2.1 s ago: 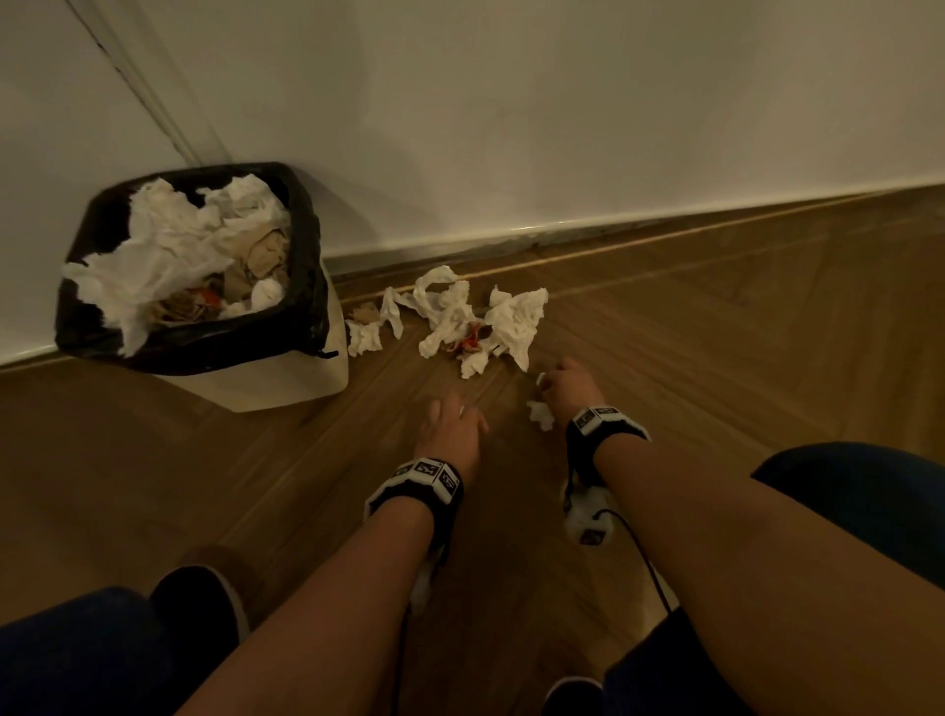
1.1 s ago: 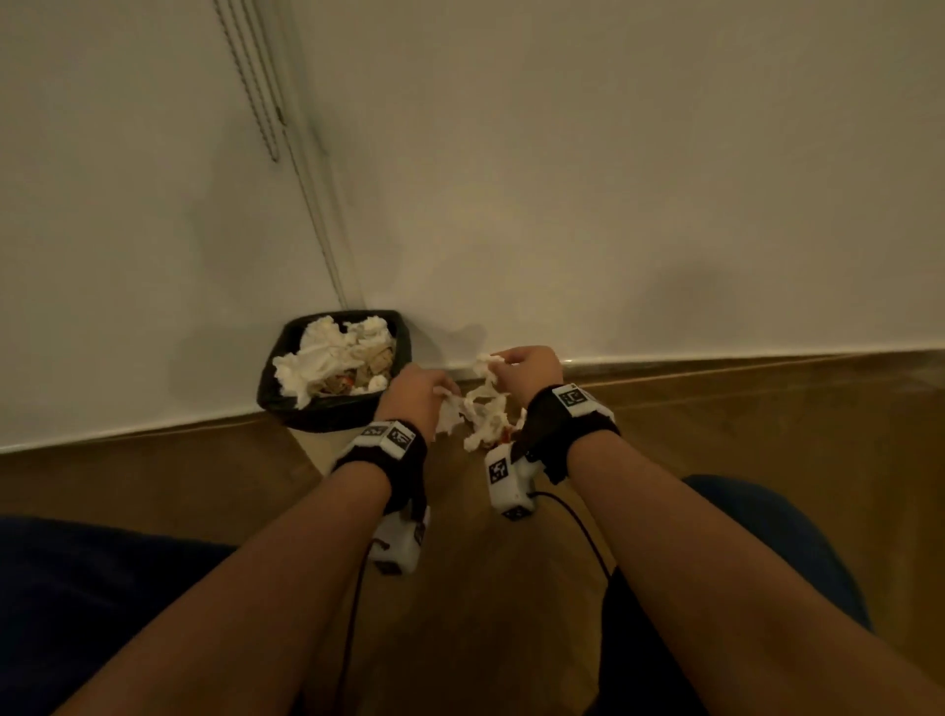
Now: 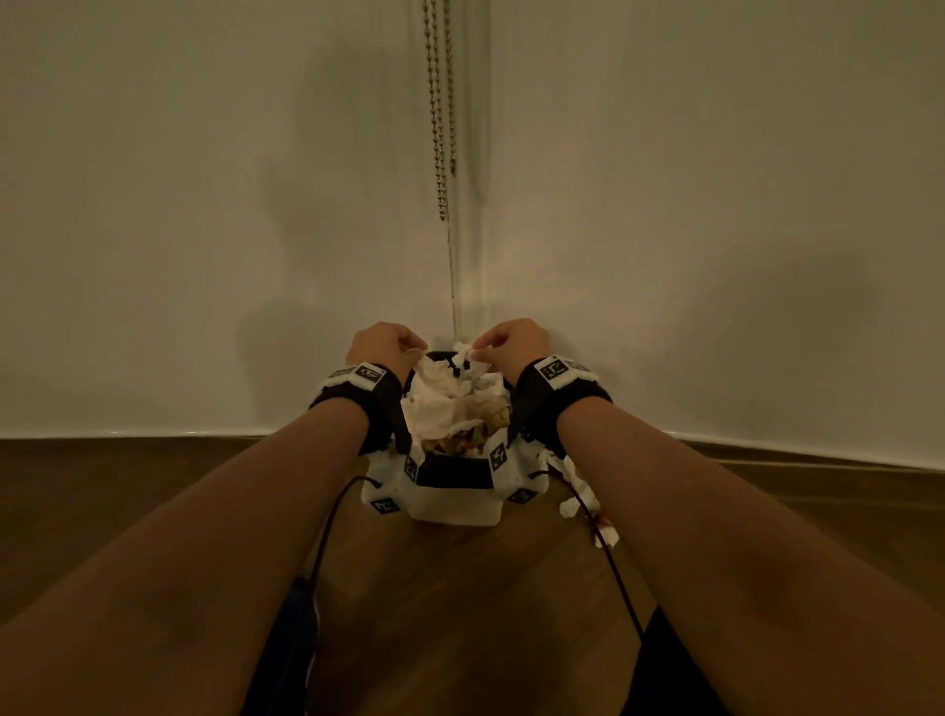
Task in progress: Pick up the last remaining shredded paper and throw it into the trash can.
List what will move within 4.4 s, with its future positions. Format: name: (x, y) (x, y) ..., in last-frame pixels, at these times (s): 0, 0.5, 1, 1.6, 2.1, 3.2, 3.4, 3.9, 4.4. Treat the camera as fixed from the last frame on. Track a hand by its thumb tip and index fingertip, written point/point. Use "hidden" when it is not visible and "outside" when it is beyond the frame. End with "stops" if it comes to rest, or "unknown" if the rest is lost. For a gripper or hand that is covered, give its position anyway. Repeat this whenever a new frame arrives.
large crumpled white tissue: (664, 519) (664, 519) (664, 519) (664, 519) (664, 519) (657, 481) (653, 444) (598, 341) (487, 358)
crumpled white tissue: (597, 490) (597, 490) (597, 490) (597, 490) hidden (593, 484) (602, 471) (569, 361) (427, 363)
left hand: (417, 347)/(422, 349) (414, 370)/(407, 367) (417, 367)/(417, 367) (554, 346)/(549, 357) (621, 470)/(629, 474) (582, 500)/(581, 482) (596, 473)/(597, 464) (562, 369)/(557, 370) (416, 379)/(414, 383)
right hand: (470, 352)/(472, 353) (427, 383)/(431, 371) (449, 354)/(446, 361) (635, 367)/(623, 371) (685, 470)/(683, 476) (654, 484)/(657, 458) (642, 450)/(642, 429) (603, 340)/(592, 323) (485, 357)/(494, 341)

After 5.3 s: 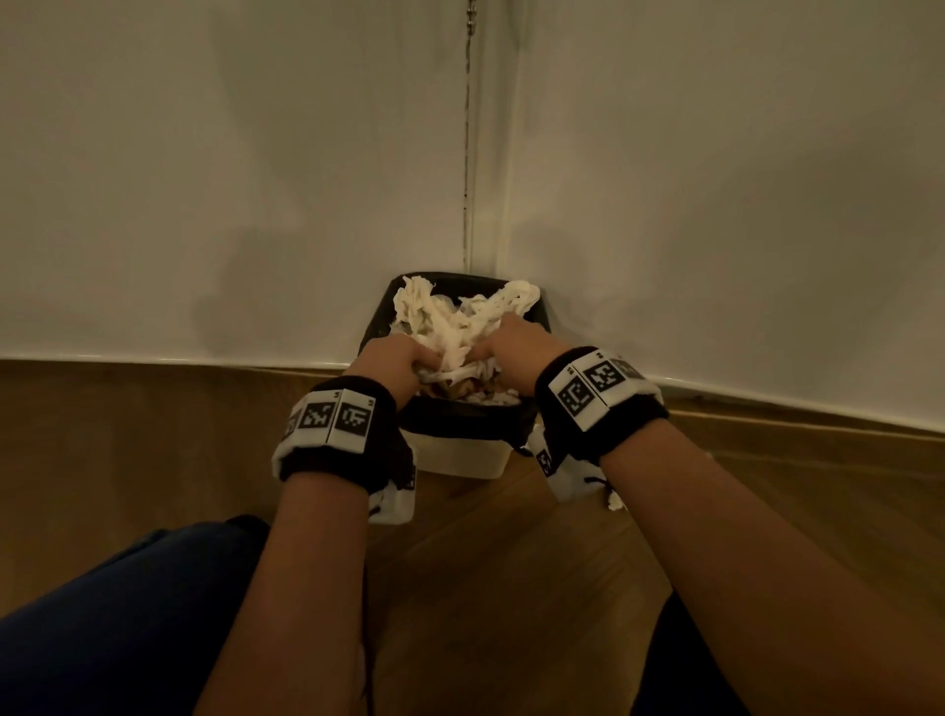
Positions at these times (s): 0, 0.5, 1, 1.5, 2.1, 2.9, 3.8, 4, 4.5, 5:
red wrapper with tissue: (625, 483) (625, 483) (625, 483) (625, 483) (625, 483) hidden (612, 478) (642, 438) (663, 385) (660, 317)
brown paper with white tissue: (531, 427) (531, 427) (531, 427) (531, 427) hidden hidden hidden (547, 502) (598, 468) (570, 331)
left hand: (408, 371)/(439, 362) (449, 367)/(445, 373) (450, 354)/(445, 354) (432, 280)/(456, 287) (626, 415)/(632, 412) (541, 457)/(556, 411) (539, 453)/(539, 439) (543, 493)/(538, 472) (589, 473)/(584, 459) (535, 341)/(563, 315)
right hand: (488, 369)/(465, 355) (451, 391)/(458, 387) (473, 382)/(468, 380) (570, 322)/(537, 291) (668, 412)/(659, 410) (608, 514)/(591, 468) (610, 488)/(609, 472) (627, 447)/(630, 434) (649, 380)/(646, 363) (661, 303)/(654, 293)

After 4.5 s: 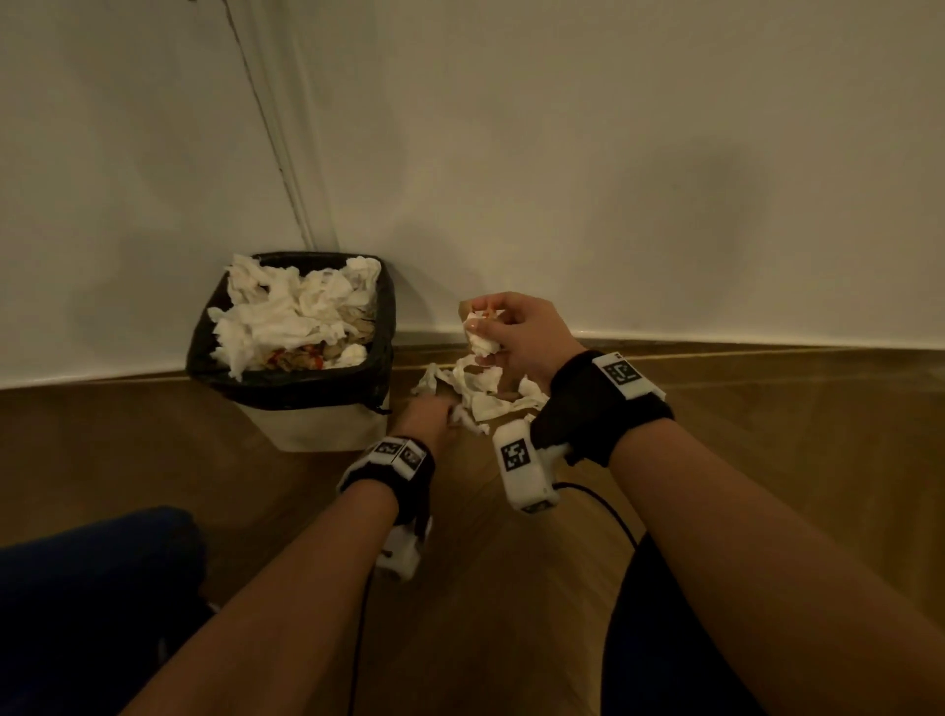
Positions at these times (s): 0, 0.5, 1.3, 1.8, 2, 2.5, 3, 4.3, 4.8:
red wrapper with tissue: (483, 328) (452, 263) (293, 308) (288, 328) hidden hidden hidden hidden hidden
brown paper with white tissue: (458, 416) (373, 284) (247, 293) hidden hidden hidden hidden hidden hidden
left hand: (454, 423)/(453, 413) (351, 300)/(369, 272) (210, 304)/(230, 259) (260, 332)/(265, 290) (292, 315)/(274, 309) (278, 335)/(273, 310) (288, 339)/(285, 301) (277, 336)/(268, 291) (288, 285)/(292, 244)
right hand: (467, 324)/(466, 310) (456, 252)/(449, 244) (313, 308)/(282, 293) (311, 334)/(297, 327) (283, 342)/(285, 336) (296, 357)/(294, 356) (297, 358)/(292, 316) (320, 343)/(293, 311) (375, 290)/(359, 274)

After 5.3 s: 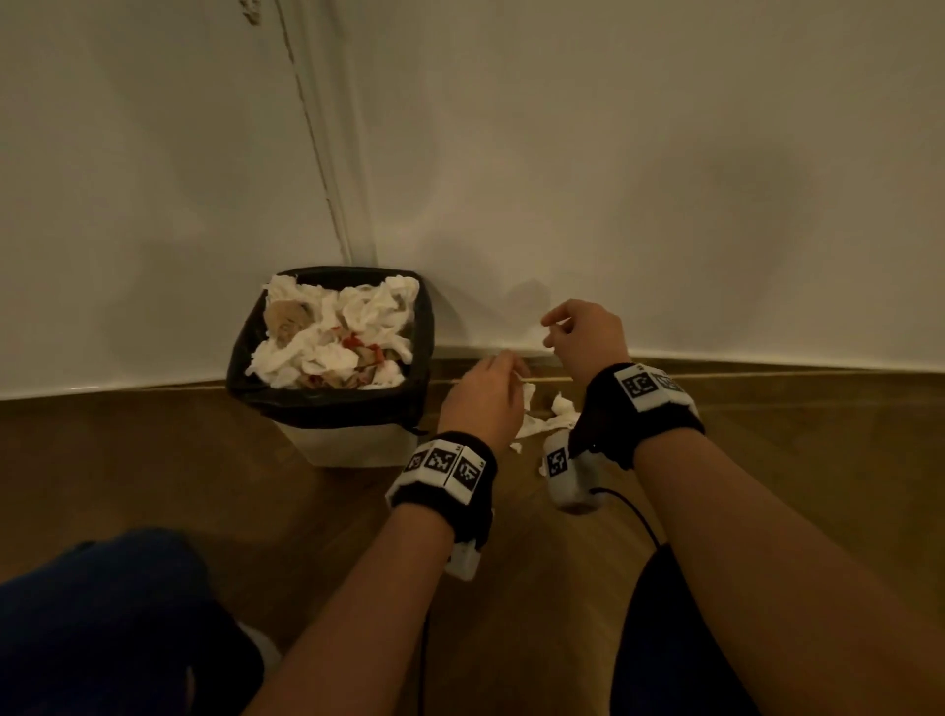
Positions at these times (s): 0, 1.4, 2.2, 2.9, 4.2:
twisted white tissue strip: hidden (492, 438) (506, 414) (338, 325) hidden
ragged white tissue piece: hidden (577, 360) (591, 333) (446, 358) hidden
left hand: (512, 376)/(523, 371) (469, 425)/(467, 417) (489, 397)/(509, 388) (315, 320)/(346, 314) (326, 377)/(338, 375)
right hand: (557, 326)/(540, 326) (568, 378)/(571, 379) (578, 340)/(575, 330) (448, 307)/(422, 311) (340, 398)/(351, 394)

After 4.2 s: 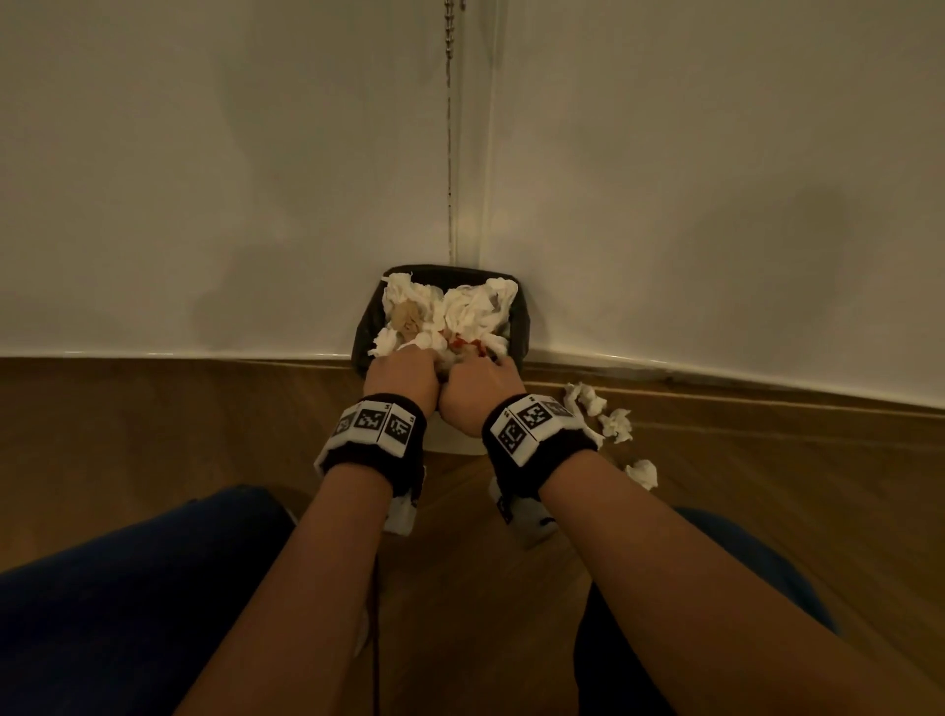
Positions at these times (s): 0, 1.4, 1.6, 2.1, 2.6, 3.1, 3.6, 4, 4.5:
small white tissue wad: (641, 474) (641, 474) (641, 474) (619, 484) (634, 481) (625, 422) (608, 321) (515, 323) hidden
long crumpled white tissue: (579, 406) (579, 406) (579, 406) (585, 452) (573, 444) (582, 426) (510, 292) (424, 306) (426, 343)
left hand: (430, 364)/(437, 363) (568, 448)/(584, 422) (570, 453)/(596, 416) (581, 460)/(567, 447) (569, 458)/(567, 440) (584, 433)/(583, 419) (504, 330)/(540, 297) (424, 309)/(420, 304) (417, 345)/(425, 339)
right hand: (443, 383)/(448, 381) (622, 486)/(634, 440) (611, 500)/(614, 443) (623, 492)/(616, 486) (622, 484)/(614, 483) (611, 408)/(605, 424) (587, 319)/(585, 298) (520, 314)/(519, 306) (434, 376)/(437, 363)

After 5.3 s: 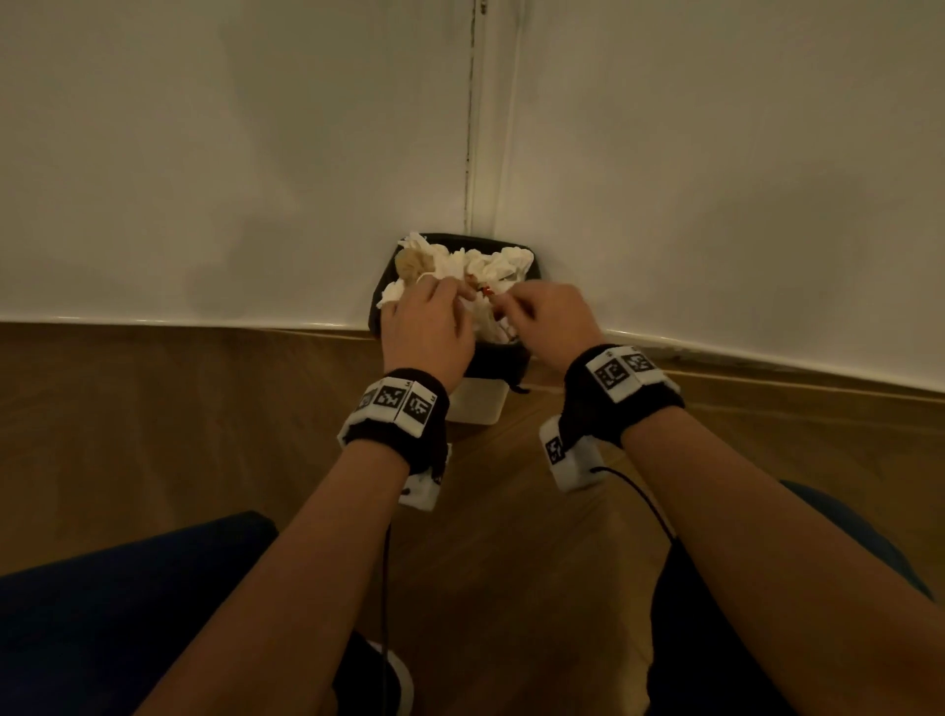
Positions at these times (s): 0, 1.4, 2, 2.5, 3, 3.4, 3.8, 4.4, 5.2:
crumpled white tissue ball: hidden (592, 385) (600, 408) (603, 394) (603, 329) (532, 245) (509, 244) (490, 267) hidden
tiny white paper shred: hidden (563, 437) (545, 453) (544, 430) (529, 375) hidden hidden hidden hidden
left hand: (464, 303)/(469, 296) (560, 438)/(559, 435) (543, 452)/(534, 453) (541, 432)/(541, 427) (517, 368)/(519, 368) (400, 236)/(396, 239) (392, 247)/(393, 249) (442, 260)/(435, 259) (440, 251)/(432, 262)
right hand: (502, 295)/(507, 317) (622, 434)/(581, 383) (608, 419)/(602, 407) (600, 399)/(602, 387) (591, 346)/(603, 310) (520, 259)/(536, 231) (499, 256)/(509, 229) (489, 261)/(502, 258) (496, 272)/(489, 267)

